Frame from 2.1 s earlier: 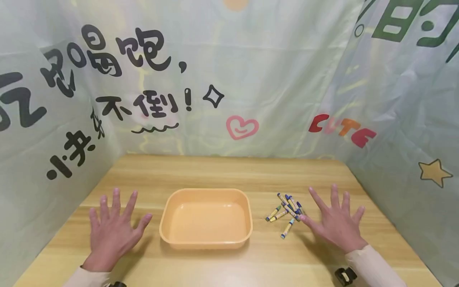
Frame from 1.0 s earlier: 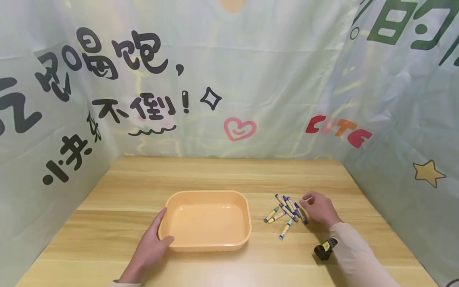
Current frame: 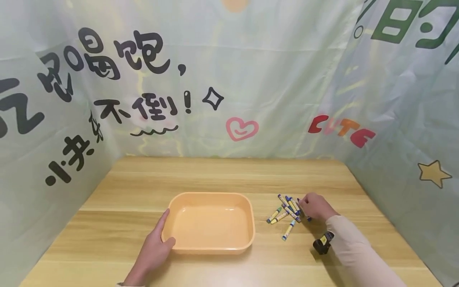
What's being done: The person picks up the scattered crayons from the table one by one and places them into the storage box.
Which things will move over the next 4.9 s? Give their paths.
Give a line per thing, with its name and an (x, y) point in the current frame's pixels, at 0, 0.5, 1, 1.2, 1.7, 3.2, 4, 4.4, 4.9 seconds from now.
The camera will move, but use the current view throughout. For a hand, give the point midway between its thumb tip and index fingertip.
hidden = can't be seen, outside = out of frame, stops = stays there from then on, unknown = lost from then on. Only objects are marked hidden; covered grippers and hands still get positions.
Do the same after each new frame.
blue crayon with yellow wrapper: (303, 211) (298, 199) (287, 194) (280, 192) (262, 193) (228, 206) (224, 221) stops
right hand: (307, 207) (301, 197) (285, 190) (278, 189) (261, 190) (228, 204) (223, 221) (223, 220) (224, 211)

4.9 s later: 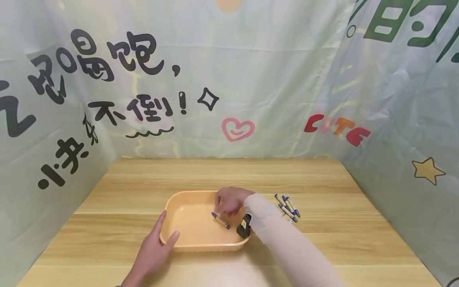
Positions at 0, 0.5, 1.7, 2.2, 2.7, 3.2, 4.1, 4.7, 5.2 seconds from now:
gray-tipped crayon with yellow wrapper: (290, 206) (290, 206) (290, 206) (291, 205) (292, 200) (287, 193) (267, 191) (249, 194) (240, 197)
right hand: (220, 211) (238, 194) (295, 203) (297, 203) (296, 197) (285, 190) (263, 186) (247, 189) (237, 192)

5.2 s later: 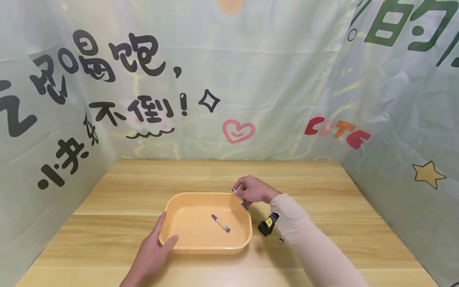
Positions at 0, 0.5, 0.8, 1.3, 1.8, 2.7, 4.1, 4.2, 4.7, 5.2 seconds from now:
gray-tipped crayon with yellow wrapper: (240, 199) (232, 204) (230, 207) (227, 217) (226, 221) stops
right hand: (237, 194) (229, 198) (227, 202) (225, 214) (226, 222) (226, 213) (283, 197) (288, 199) (292, 207) (290, 198)

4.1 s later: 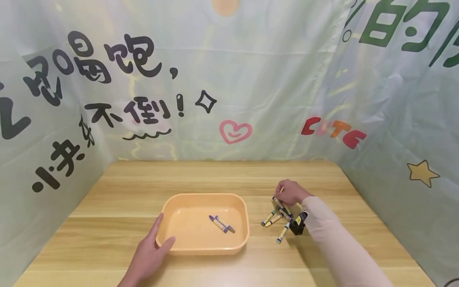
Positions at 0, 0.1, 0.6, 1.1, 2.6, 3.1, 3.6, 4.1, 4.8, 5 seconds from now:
bright blue crayon with yellow wrapper: (286, 207) (286, 207) (286, 208) (283, 199) (230, 195) (220, 202) (210, 212) (209, 220) (209, 224) (209, 224)
right hand: (280, 197) (285, 199) (289, 207) (287, 198) (229, 194) (218, 202) (210, 211) (208, 221) (210, 222) (212, 216)

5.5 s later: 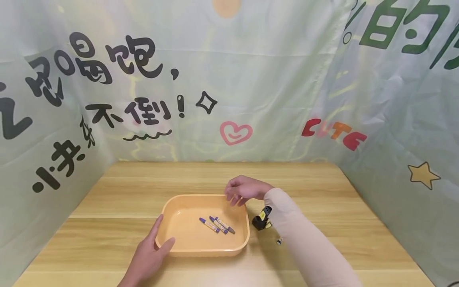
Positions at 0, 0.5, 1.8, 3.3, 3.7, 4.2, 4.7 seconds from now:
dark-tipped crayon with yellow wrapper: (279, 207) (279, 207) (277, 200) (248, 195) (240, 196) (228, 203) (226, 212)
right hand: (230, 196) (261, 192) (280, 200) (248, 193) (239, 195) (227, 200) (228, 211)

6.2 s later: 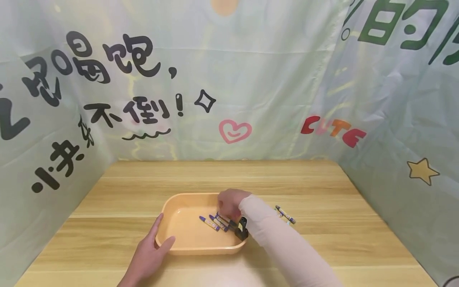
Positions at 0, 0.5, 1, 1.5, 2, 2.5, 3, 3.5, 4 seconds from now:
dark blue crayon with yellow wrapper: (286, 215) (286, 215) (286, 215) (286, 215) (287, 214) (282, 206) (270, 200) (255, 195) (241, 196)
right hand: (229, 214) (230, 199) (262, 193) (285, 205) (289, 215) (285, 207) (272, 200) (257, 194) (242, 196)

